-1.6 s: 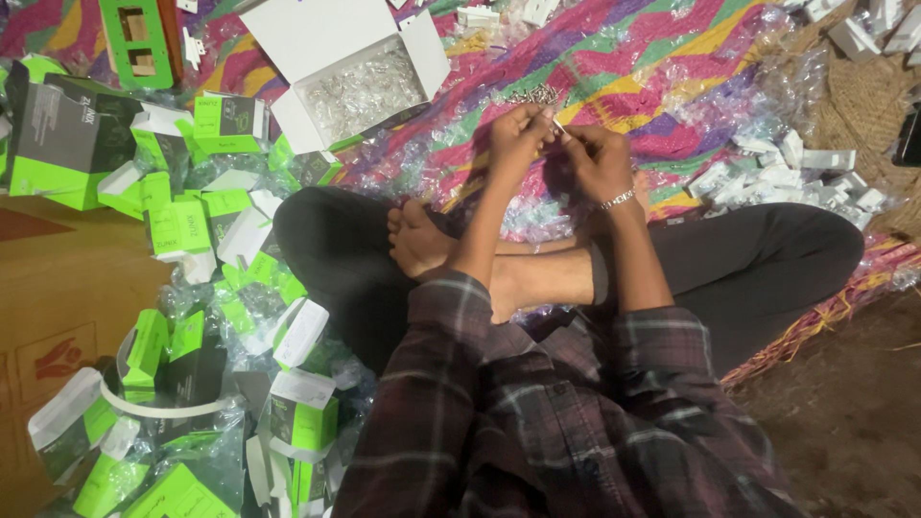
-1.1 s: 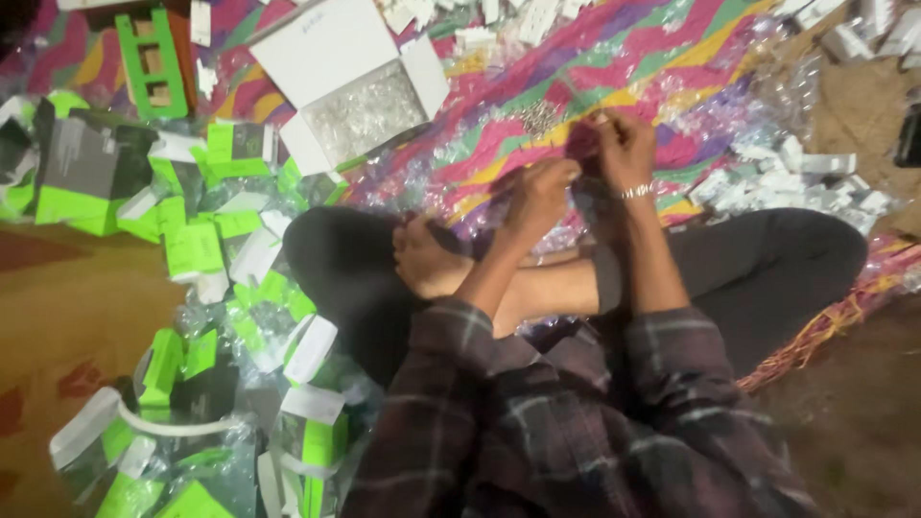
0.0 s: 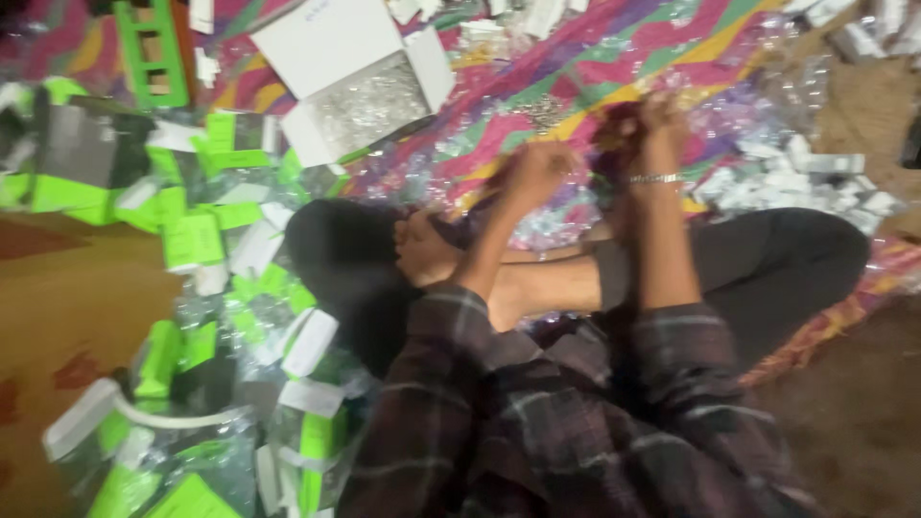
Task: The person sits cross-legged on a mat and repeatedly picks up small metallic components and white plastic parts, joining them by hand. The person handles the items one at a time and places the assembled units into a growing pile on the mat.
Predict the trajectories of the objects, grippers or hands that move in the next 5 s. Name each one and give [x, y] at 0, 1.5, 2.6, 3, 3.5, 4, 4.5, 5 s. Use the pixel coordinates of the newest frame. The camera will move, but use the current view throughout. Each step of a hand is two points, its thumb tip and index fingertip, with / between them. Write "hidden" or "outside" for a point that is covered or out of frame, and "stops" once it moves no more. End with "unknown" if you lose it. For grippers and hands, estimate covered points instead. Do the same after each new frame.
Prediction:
small thin screwdriver: [651, 104] [546, 159] [565, 143] [581, 135] [584, 125] [655, 106] [624, 110] [575, 120]
small metal terminal piece: hidden [510, 128] [553, 128] [564, 132] [565, 133] [582, 191] [534, 121] [549, 125]
left hand: [579, 161]/[577, 160] [496, 93]/[513, 80] [559, 110]/[564, 109] [565, 136]/[571, 127] [573, 129]/[578, 130] [576, 189]/[581, 187] [548, 118]/[540, 94] [553, 116]/[549, 94]
right hand: [649, 79]/[633, 99] [534, 164]/[534, 147] [561, 138]/[557, 133] [584, 114]/[577, 118] [562, 119]/[548, 112] [639, 86]/[629, 104] [607, 95]/[593, 111] [552, 117]/[547, 116]

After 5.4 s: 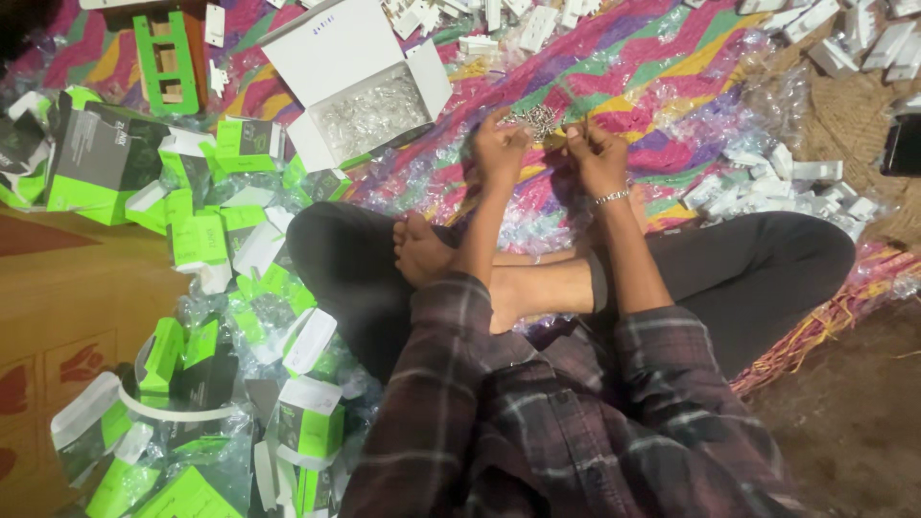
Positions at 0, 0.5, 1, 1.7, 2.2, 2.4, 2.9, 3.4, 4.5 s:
small thin screwdriver: [587, 128] [583, 131] [582, 131] [568, 137] [522, 178] [557, 142] [551, 137] [566, 138] [568, 143]
small metal terminal piece: [521, 131] [516, 133] [511, 130] [542, 136] [410, 68] hidden hidden hidden hidden
small metal terminal piece: hidden hidden hidden hidden hidden hidden [410, 95] [545, 142] [544, 141]
left hand: [534, 118]/[515, 92] [529, 115]/[512, 91] [514, 116]/[498, 88] [560, 141]/[555, 106] [420, 61]/[419, 55] [372, 80]/[374, 72] [410, 95]/[414, 74] [551, 137]/[549, 116] [550, 134]/[555, 136]
right hand: [563, 115]/[557, 119] [561, 119]/[555, 125] [560, 123]/[554, 129] [545, 130]/[548, 137] [509, 185]/[504, 168] [540, 137]/[538, 135] [531, 136]/[529, 143] [540, 131]/[541, 135] [548, 147]/[552, 153]

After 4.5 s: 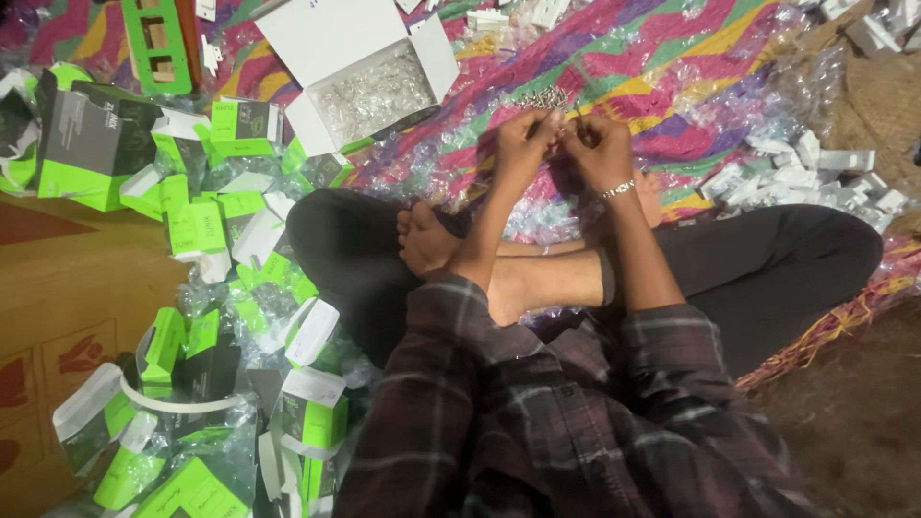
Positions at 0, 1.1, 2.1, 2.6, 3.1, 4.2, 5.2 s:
small thin screwdriver: [580, 122] [564, 133] [582, 117] [559, 110] [609, 100] [562, 113] [552, 137]
left hand: [561, 113]/[566, 115] [554, 103]/[557, 114] [571, 125]/[571, 127] [562, 110]/[570, 98] [561, 124]/[562, 118] [562, 91]/[568, 68] [396, 73]/[388, 65]
right hand: [559, 127]/[562, 133] [562, 133]/[554, 125] [578, 96]/[582, 82] [551, 96]/[543, 104] [621, 61]/[609, 85] [553, 102]/[560, 88] [541, 137]/[537, 131]

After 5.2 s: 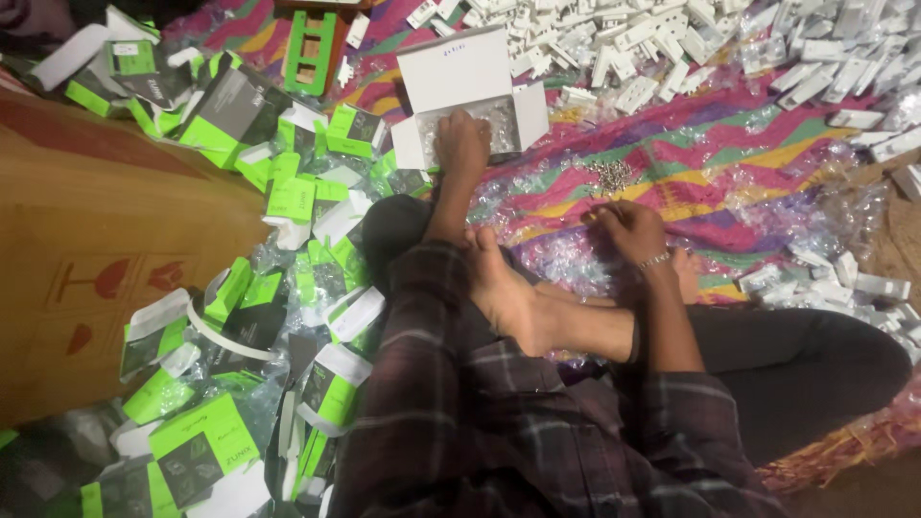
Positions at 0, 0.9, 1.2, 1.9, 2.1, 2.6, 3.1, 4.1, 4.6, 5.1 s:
small thin screwdriver: [612, 210] [607, 208] [627, 195] [659, 200] [663, 200] [623, 214] [707, 190] [710, 196] [701, 195] [688, 192]
small metal terminal piece: hidden [467, 124] [533, 143] [622, 197] [612, 187] [615, 199] [632, 232] [637, 254] [600, 181] [598, 177]
left hand: [489, 126]/[484, 117] [481, 117]/[476, 110] [539, 141]/[535, 136] [621, 188]/[628, 187] [615, 178]/[621, 173] [623, 188]/[625, 186] [628, 227]/[635, 228] [644, 248]/[641, 246] [616, 178]/[610, 161] [612, 168]/[609, 155]
right hand: [602, 208]/[599, 202] [598, 209]/[596, 206] [607, 193]/[604, 188] [638, 195]/[631, 204] [644, 192]/[640, 193] [625, 215]/[620, 208] [690, 181]/[682, 184] [723, 181]/[700, 193] [690, 180]/[675, 195] [671, 179]/[659, 194]

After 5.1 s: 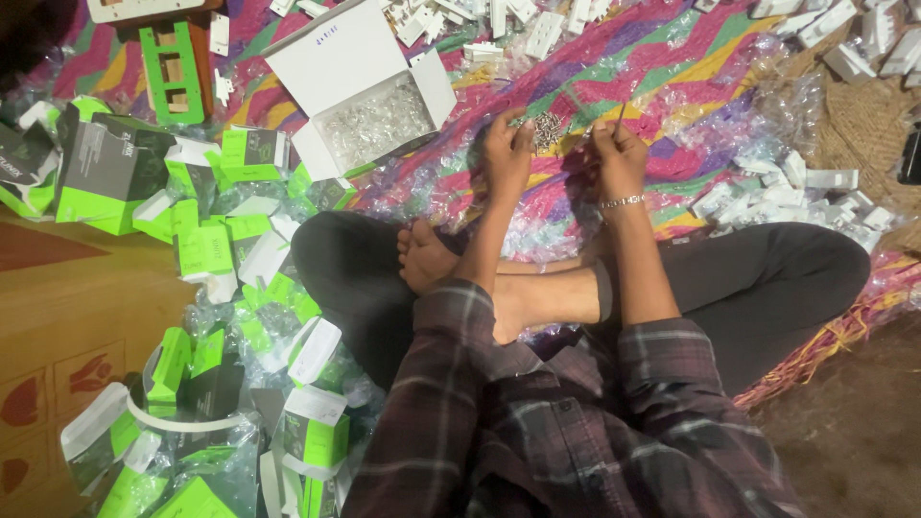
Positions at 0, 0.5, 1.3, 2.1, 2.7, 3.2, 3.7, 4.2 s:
small thin screwdriver: [619, 119] [601, 133] [551, 151] [577, 136] [593, 136] [564, 148] [559, 153] [581, 136]
small metal terminal piece: hidden hidden hidden [541, 140] [561, 145] [551, 134] [549, 139] [557, 138]
left hand: [536, 112]/[531, 97] [527, 117]/[533, 106] [386, 99]/[388, 94] [549, 135]/[550, 119] [571, 140]/[574, 143] [552, 122]/[556, 118] [552, 130]/[554, 125] [557, 148]/[555, 122]
right hand: [598, 110]/[589, 129] [576, 110]/[575, 126] [533, 151]/[530, 148] [542, 141]/[539, 137] [562, 127]/[561, 135] [561, 143]/[556, 131] [555, 153]/[549, 142] [568, 123]/[562, 119]

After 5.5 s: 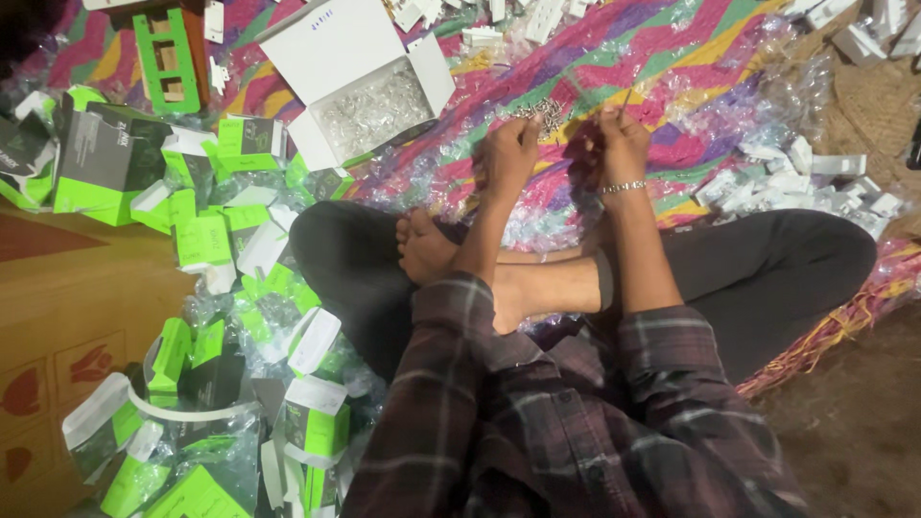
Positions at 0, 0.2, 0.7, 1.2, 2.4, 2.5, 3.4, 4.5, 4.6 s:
small thin screwdriver: [625, 107] [604, 116] [577, 124] [551, 141] [578, 127] [579, 128] [584, 122] [637, 95] [619, 114]
small metal terminal piece: [531, 125] [529, 124] [516, 111] hidden hidden hidden hidden hidden hidden
small metal terminal piece: hidden hidden hidden hidden [541, 137] [541, 138] [555, 124] [573, 173] [565, 146]
left hand: [541, 113]/[533, 137] [536, 107]/[531, 134] [521, 93]/[525, 120] [410, 91]/[401, 72] [548, 125]/[509, 73] [544, 127]/[501, 71] [555, 111]/[562, 118] [569, 173]/[578, 165] [564, 152]/[568, 137]
right hand: [604, 95]/[594, 112] [565, 108]/[564, 114] [542, 133]/[541, 137] [533, 137]/[535, 135] [539, 129]/[540, 119] [542, 132]/[541, 118] [560, 109]/[564, 115] [632, 86]/[631, 77] [601, 95]/[599, 90]

